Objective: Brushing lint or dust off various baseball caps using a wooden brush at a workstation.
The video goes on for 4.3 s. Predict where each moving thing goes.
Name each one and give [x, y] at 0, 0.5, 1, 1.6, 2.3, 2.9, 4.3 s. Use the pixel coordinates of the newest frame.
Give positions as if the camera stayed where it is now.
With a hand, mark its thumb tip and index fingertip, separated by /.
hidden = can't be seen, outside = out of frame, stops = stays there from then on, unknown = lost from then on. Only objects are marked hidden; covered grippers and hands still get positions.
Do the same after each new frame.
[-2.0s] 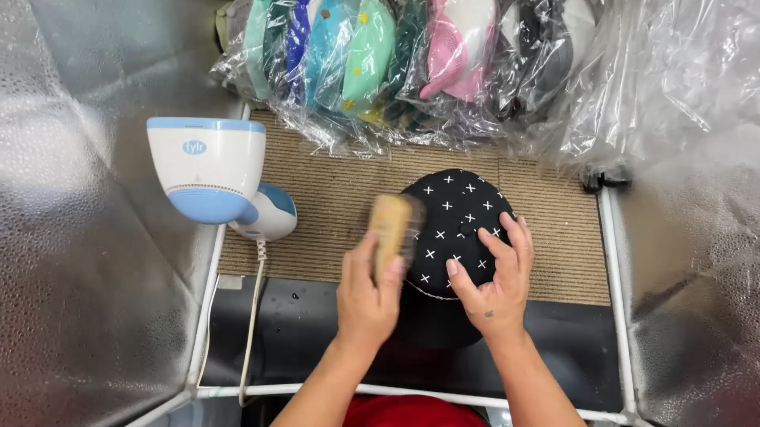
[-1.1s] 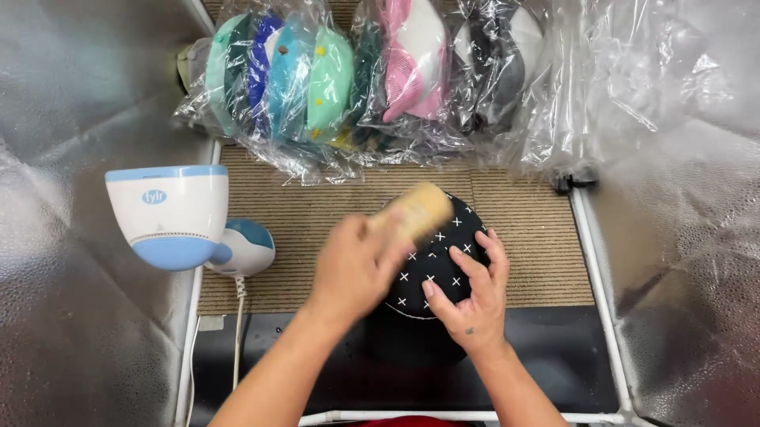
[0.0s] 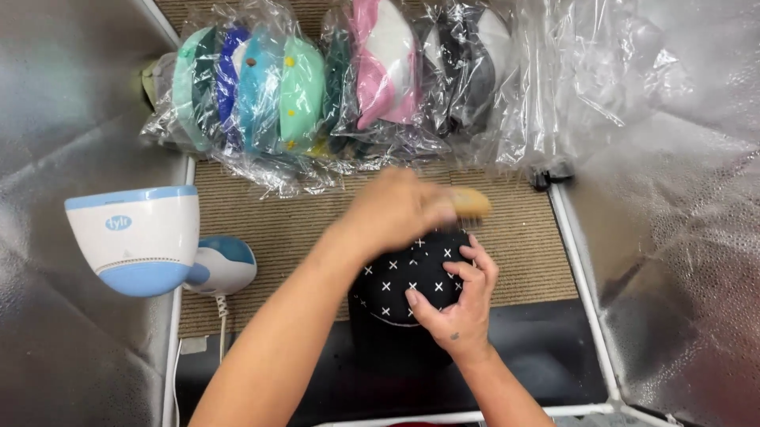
wooden bristle brush: [457, 205] [424, 222] [324, 271] [420, 309] [327, 286] [372, 243] [329, 266]
left hand: [454, 205]/[466, 203] [424, 245]/[420, 215] [328, 285]/[313, 271] [424, 345]/[408, 310] [333, 313]/[306, 279] [371, 271]/[352, 239] [332, 282]/[319, 268]
right hand: [413, 293]/[449, 266] [417, 293]/[449, 267] [440, 234]/[458, 243] [416, 211]/[416, 200] [434, 205]/[448, 226] [417, 281]/[452, 233] [431, 268]/[464, 250]

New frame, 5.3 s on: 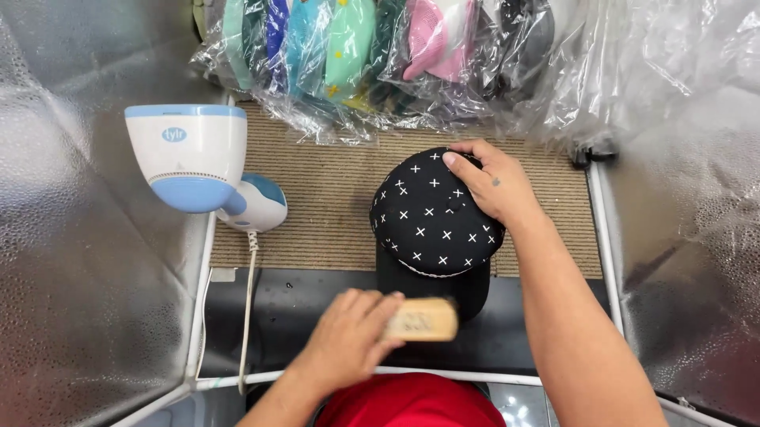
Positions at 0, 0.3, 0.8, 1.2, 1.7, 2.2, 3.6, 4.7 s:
wooden bristle brush: [413, 319] [395, 314] [340, 257] [343, 267] [390, 332] [424, 323] [539, 266] [458, 146]
left hand: [401, 342]/[399, 296] [380, 329]/[384, 292] [332, 282]/[323, 244] [332, 293]/[325, 254] [379, 360]/[377, 308] [394, 286]/[393, 294] [397, 293]/[386, 313] [398, 293]/[392, 313]
right hand: [450, 157]/[452, 149] [448, 155]/[455, 147] [451, 155]/[457, 148] [451, 155]/[458, 148] [411, 374]/[411, 330] [442, 345]/[439, 328] [541, 289]/[564, 262] [477, 170]/[473, 143]

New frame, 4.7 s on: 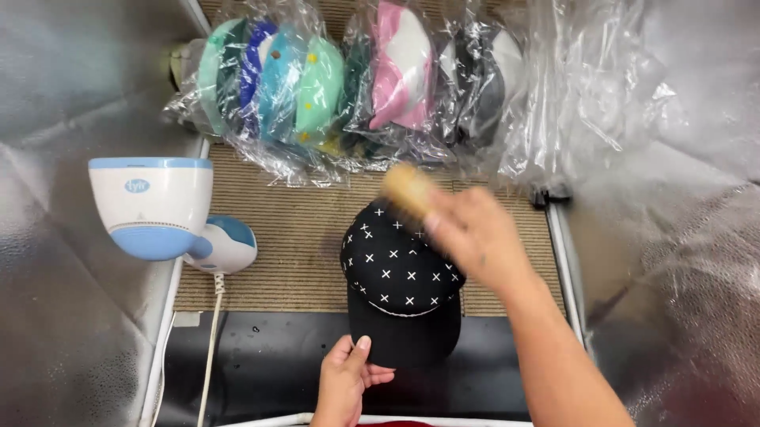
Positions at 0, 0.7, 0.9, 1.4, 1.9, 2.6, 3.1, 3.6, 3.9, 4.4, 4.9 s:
wooden bristle brush: [416, 198] [431, 211] [479, 241] [483, 229] [481, 244] [487, 239] [468, 207] [405, 195] [412, 174] [380, 187] [389, 171]
left hand: [366, 339]/[360, 360] [429, 297]/[414, 267] [427, 301]/[409, 265] [427, 300]/[412, 270] [428, 304]/[415, 272] [433, 302]/[411, 265] [425, 288]/[405, 264] [400, 220]/[392, 198] [415, 191]/[411, 171] [371, 187]/[361, 188] [398, 187]/[388, 169]
right hand: [432, 221]/[430, 195] [447, 237]/[449, 211] [488, 246]/[489, 233] [487, 256]/[497, 229] [497, 266]/[503, 235] [501, 253]/[504, 229] [477, 208]/[480, 213] [419, 281]/[450, 248] [414, 279]/[440, 252] stops

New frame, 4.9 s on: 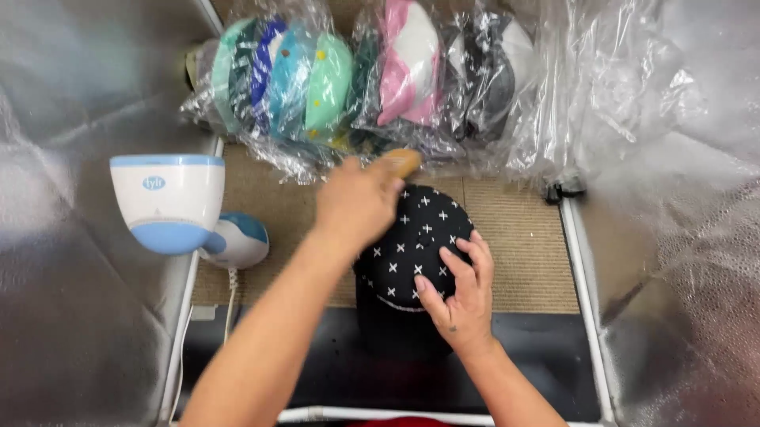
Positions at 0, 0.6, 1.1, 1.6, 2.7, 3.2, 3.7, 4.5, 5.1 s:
wooden bristle brush: [392, 168] [342, 240] [320, 273] [359, 250] [402, 187] [395, 329] [303, 279] [451, 257] [518, 289]
left hand: [401, 184]/[391, 166] [408, 251]/[403, 227] [341, 276]/[336, 271] [386, 276]/[368, 244] [405, 209]/[389, 190] [421, 321]/[412, 281] [324, 296]/[288, 271] [377, 330]/[375, 318] [378, 329]/[371, 317]
right hand: [419, 279]/[443, 250] [419, 280]/[443, 252] [420, 279]/[444, 252] [417, 279]/[442, 253] [452, 248]/[453, 245] [397, 197]/[392, 189] [403, 192]/[404, 187] [451, 286]/[442, 263] [523, 291]/[529, 286]

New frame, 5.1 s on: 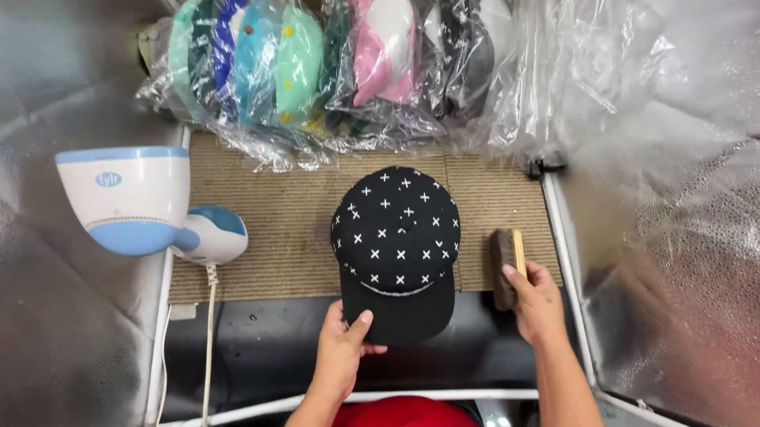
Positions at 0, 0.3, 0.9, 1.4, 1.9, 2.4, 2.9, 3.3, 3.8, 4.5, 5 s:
wooden bristle brush: [508, 268] [515, 263] [528, 264] stops
black baseball cap with white crosses: [395, 250] [396, 250] [397, 248] [397, 253] [396, 250] [397, 248] [398, 247] [397, 247] [403, 257] [393, 248] [358, 313]
black dome-shaped hat form: hidden hidden hidden hidden hidden hidden hidden hidden hidden [419, 190] [396, 217]
left hand: [367, 313]/[360, 300] [347, 292]/[329, 272] [360, 246]/[334, 239] [356, 244]/[331, 244] [359, 188]/[343, 181] [371, 191]/[365, 182] [372, 196]/[363, 183] [361, 225]/[329, 218] [365, 232]/[340, 232] [365, 229]/[340, 226] [291, 273]/[317, 263]
right hand: [510, 267]/[516, 262] [524, 256]/[528, 255] [461, 243]/[457, 234] [454, 237]/[453, 238] [439, 192]/[435, 188] [428, 201]/[425, 184] [429, 207]/[427, 182] [443, 227]/[456, 211] [443, 234]/[457, 213] [431, 245]/[445, 208] [418, 277]/[418, 212]

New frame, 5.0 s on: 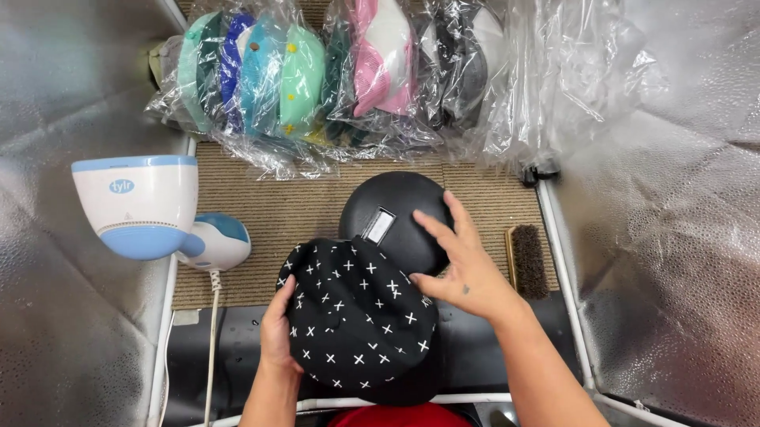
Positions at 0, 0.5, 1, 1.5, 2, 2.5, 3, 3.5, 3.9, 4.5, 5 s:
wooden bristle brush: [526, 261] [526, 261] [526, 261] [526, 261] [526, 261] [526, 261] [519, 253] [439, 277] [343, 334] [316, 288] [358, 234]
black baseball cap with white crosses: [359, 318] [417, 273] [372, 255] [387, 267] [404, 273] [368, 265] [386, 278] [399, 285] [407, 280] [403, 285] [396, 286]
black dome-shaped hat form: [395, 222] [437, 186] [472, 173] stops
left hand: [293, 279]/[319, 269] [354, 225]/[367, 223] [314, 217]/[321, 223] [332, 224]/[339, 232] [329, 227]/[312, 234] [336, 329]/[328, 330] [330, 300]/[328, 293] [358, 313]/[352, 298] [373, 330]/[355, 314] stops
right hand: [417, 281]/[416, 218] [447, 225]/[475, 182] [451, 243]/[472, 223] [438, 225]/[430, 215] [444, 246]/[437, 243] [494, 259]/[499, 256] [510, 266]/[554, 234] [509, 279]/[480, 260] [381, 359]/[357, 331] [362, 312]/[356, 282] [380, 247]/[405, 215]

